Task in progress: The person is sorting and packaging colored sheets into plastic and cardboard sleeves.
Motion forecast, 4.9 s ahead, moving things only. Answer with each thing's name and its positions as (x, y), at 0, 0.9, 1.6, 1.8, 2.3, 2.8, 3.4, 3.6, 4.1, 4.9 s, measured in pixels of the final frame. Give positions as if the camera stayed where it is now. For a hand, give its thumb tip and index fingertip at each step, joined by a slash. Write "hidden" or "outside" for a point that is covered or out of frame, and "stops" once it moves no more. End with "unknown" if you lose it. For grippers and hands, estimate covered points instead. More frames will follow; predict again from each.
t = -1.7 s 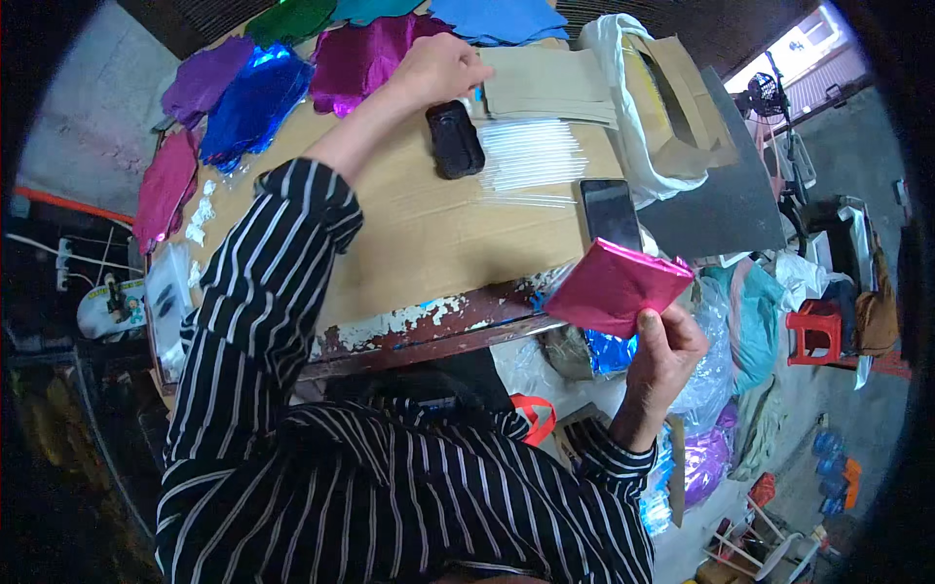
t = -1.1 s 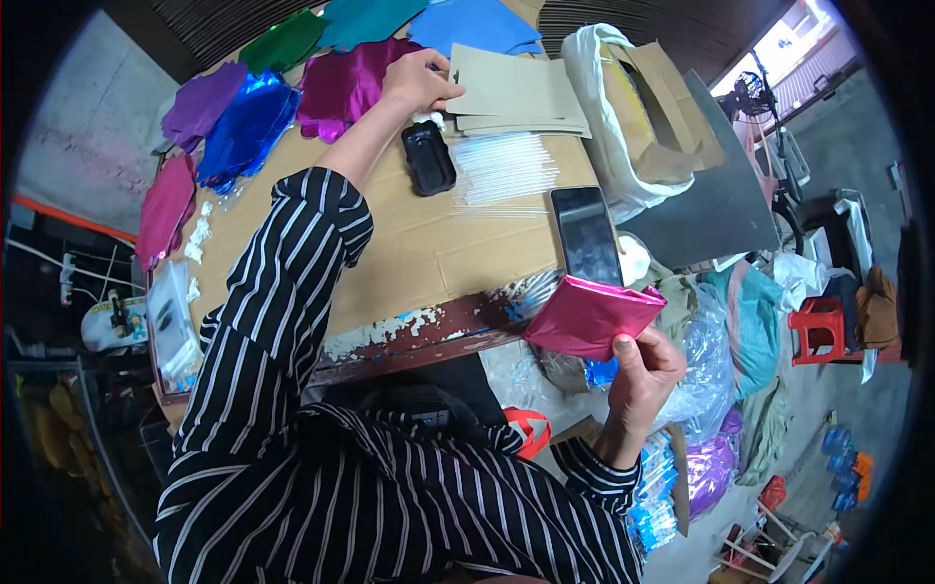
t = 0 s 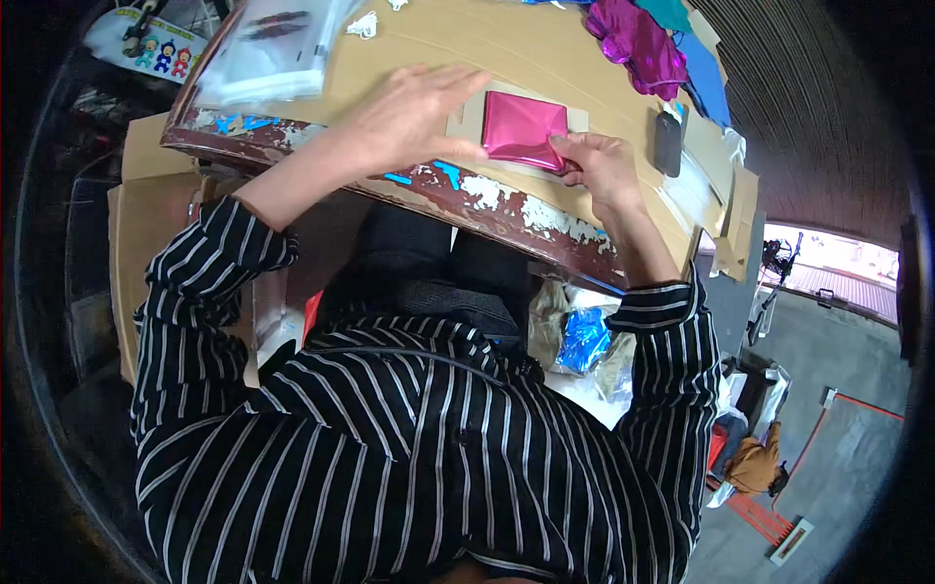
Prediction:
left hand: (475, 136)/(471, 67) (543, 163)/(564, 100) (539, 157)/(556, 100) (539, 158)/(562, 101) (539, 162)/(566, 107) (522, 150)/(559, 106) (517, 142)/(557, 101) unknown
right hand: (553, 137)/(553, 146) (555, 130)/(561, 145) (553, 128)/(557, 141) (552, 127)/(555, 142) (554, 139)/(563, 152) (687, 266)/(728, 276) (671, 263)/(701, 281) (673, 263)/(702, 281) (681, 264)/(711, 286) (732, 545)/(761, 544)

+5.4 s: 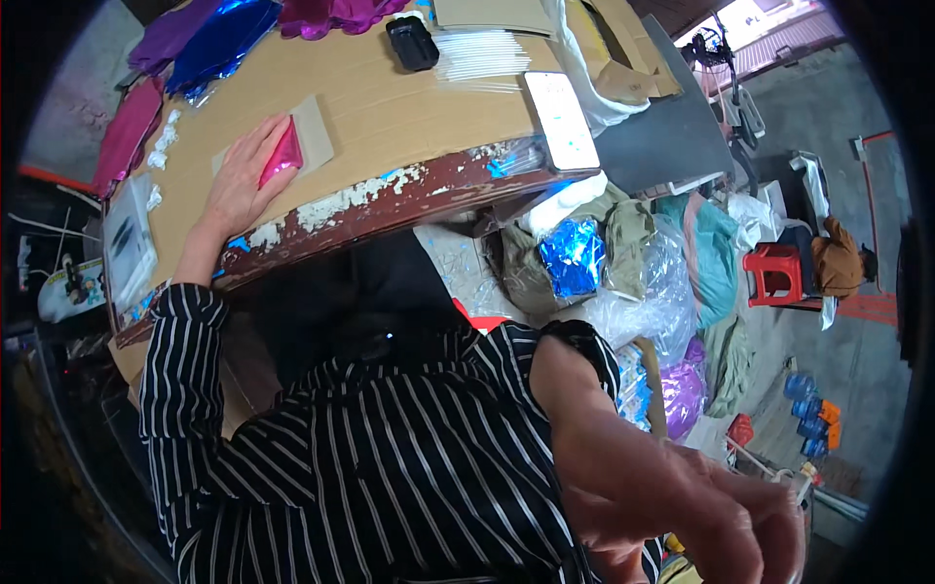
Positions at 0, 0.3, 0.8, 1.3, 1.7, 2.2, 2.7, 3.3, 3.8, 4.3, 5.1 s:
left hand: (290, 170)/(285, 119) (287, 172)/(283, 122) (290, 169)/(285, 120) (293, 172)/(286, 121) (323, 179)/(304, 112) (318, 193)/(293, 116) (312, 195)/(292, 121) (305, 176)/(297, 118) (304, 188)/(296, 121) (312, 201)/(294, 121) (300, 175)/(291, 119)
right hand: outside outside outside (363, 215)/(362, 207) (360, 159)/(348, 149) (309, 169)/(300, 159) (317, 176)/(303, 161) (323, 181)/(313, 171) (319, 174)/(298, 159) (314, 188)/(301, 180) (311, 156)/(304, 144)

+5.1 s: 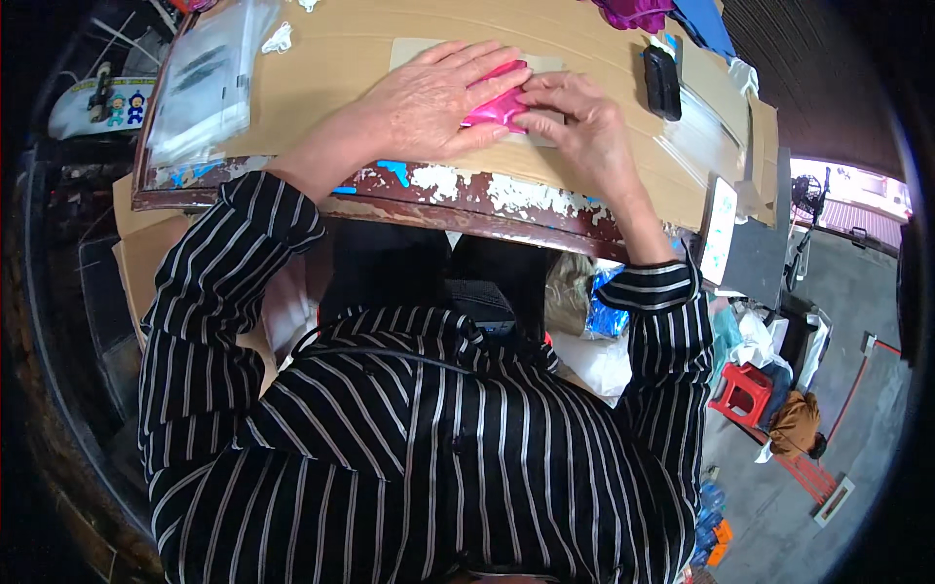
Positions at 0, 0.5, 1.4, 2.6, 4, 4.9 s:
left hand: (498, 127)/(524, 64) (446, 87)/(450, 16) (481, 136)/(518, 94) (485, 129)/(523, 93) (493, 128)/(504, 71) (453, 105)/(468, 38)
right hand: (524, 118)/(520, 99) (521, 135)/(518, 108) (528, 82)/(520, 58) (538, 50)/(539, 26) (521, 109)/(521, 89) (539, 123)/(535, 98)

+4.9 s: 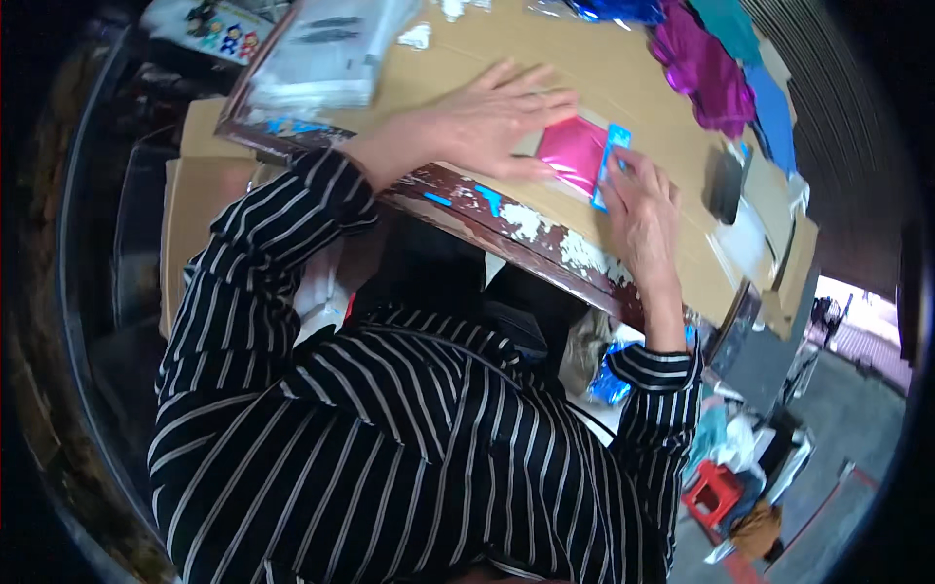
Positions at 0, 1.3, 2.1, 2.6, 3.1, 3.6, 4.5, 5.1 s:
folded pink foil sheet: (574, 153) (554, 141) (556, 139) (555, 147) (570, 144) (610, 165) (644, 194) (675, 208)
cardboard backing card: (560, 146) (560, 146) (560, 146) (560, 146) (569, 144) (596, 152) (626, 183) (662, 194)
blue barcode label: (612, 165) (596, 158) (594, 159) (586, 155) (596, 156) (638, 172) (669, 223) (694, 240)
clear plastic sleeve: hidden hidden hidden hidden hidden hidden (322, 46) (361, 43)
left hand: (539, 150)/(568, 94) (519, 122)/(536, 108) (537, 122)/(530, 88) (562, 171)/(598, 125) (572, 172)/(606, 123) (615, 176)/(642, 138) (285, 52)/(267, 45) (398, 40)/(397, 42)
right hand: (608, 188)/(610, 164) (594, 171)/(595, 155) (591, 171)/(592, 157) (589, 167)/(588, 150) (594, 155)/(602, 155) (623, 184)/(621, 192) (663, 230)/(658, 221) (689, 248)/(685, 237)

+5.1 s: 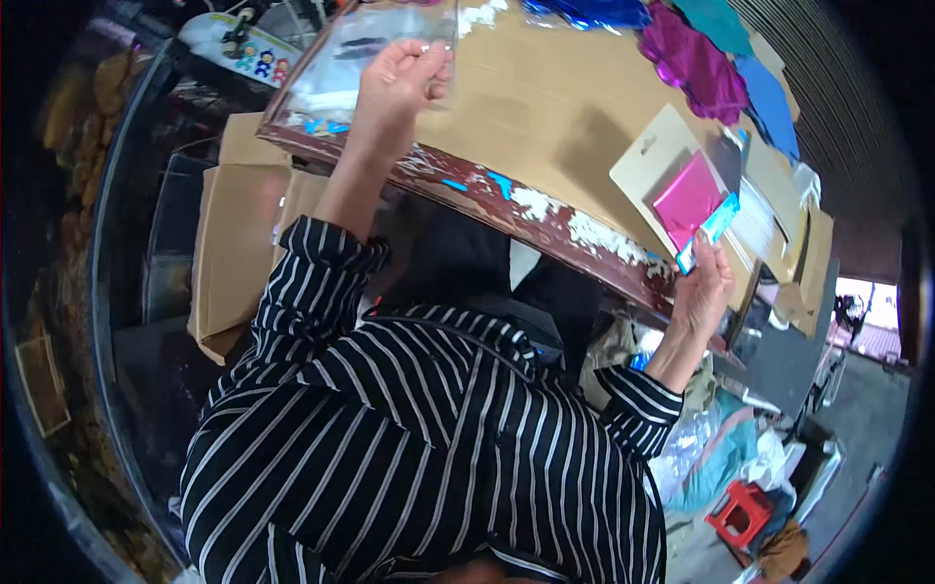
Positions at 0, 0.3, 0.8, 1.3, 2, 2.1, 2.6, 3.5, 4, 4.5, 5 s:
folded pink foil sheet: (688, 201) (701, 216) (725, 200) (734, 193) (686, 128) (679, 128) (632, 102) (772, 178) (670, 223) (651, 233) (653, 231)
cardboard backing card: (671, 181) (687, 198) (716, 179) (726, 172) (671, 115) (659, 115) (604, 97) (753, 162) (647, 216) (638, 229) (641, 229)
blue barcode label: (709, 232) (718, 248) (729, 237) (739, 230) (694, 165) (689, 164) (657, 129) (768, 211) (692, 248) (682, 251) (684, 250)
clear plastic sleeve: (402, 51) (531, 93) (596, 156) (637, 174) (579, 135) (521, 126) (366, 51) (590, 137) (562, 124) stops
left hand: (432, 48)/(431, 50) (498, 83)/(499, 87) (579, 114)/(575, 126) (629, 137)/(627, 138) (563, 152)/(545, 117) (519, 133)/(497, 102) (354, 39)/(365, 7) (601, 171)/(600, 143) (575, 169)/(558, 144) (580, 161)/(563, 148) (577, 155)/(562, 152)
right hand: (704, 240)/(699, 230) (711, 259)/(709, 247) (729, 242)/(725, 230) (737, 233)/(734, 222) (690, 163)/(683, 154) (686, 160)/(680, 150) (653, 136)/(642, 124) (766, 219)/(758, 201) (696, 253)/(689, 244) (677, 253)/(674, 252) (680, 254)/(673, 250)

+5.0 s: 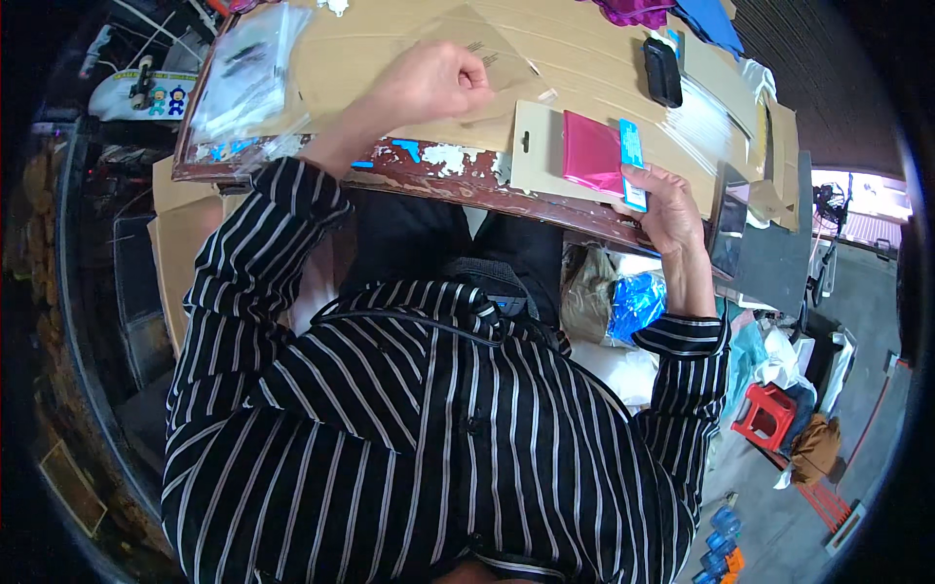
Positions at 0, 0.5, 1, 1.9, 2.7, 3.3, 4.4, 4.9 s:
folded pink foil sheet: (593, 153) (596, 131) (606, 130) (570, 127) (535, 114) (556, 53) (518, 45) (518, 42)
cardboard backing card: (576, 153) (579, 129) (585, 129) (562, 125) (518, 106) (533, 35) (508, 23) (510, 16)
blue barcode label: (633, 165) (635, 147) (644, 144) (615, 139) (575, 124) (605, 98) (564, 97) (545, 102)
clear plastic sleeve: (475, 70) (468, 86) (469, 77) (459, 93) (457, 81) (505, 12) (497, 6) outside
left hand: (487, 95)/(471, 96) (499, 114)/(488, 114) (508, 118)/(495, 112) (501, 116)/(486, 118) (507, 112)/(498, 111) (489, 69)/(484, 47) (516, 99)/(526, 72) (498, 97)/(508, 86)
right hand: (629, 170)/(620, 168) (634, 151)/(627, 147) (642, 148)/(636, 142) (604, 140)/(604, 147) (562, 127)/(562, 135) (592, 102)/(584, 95) (609, 80)/(608, 71) (610, 91)/(607, 96)

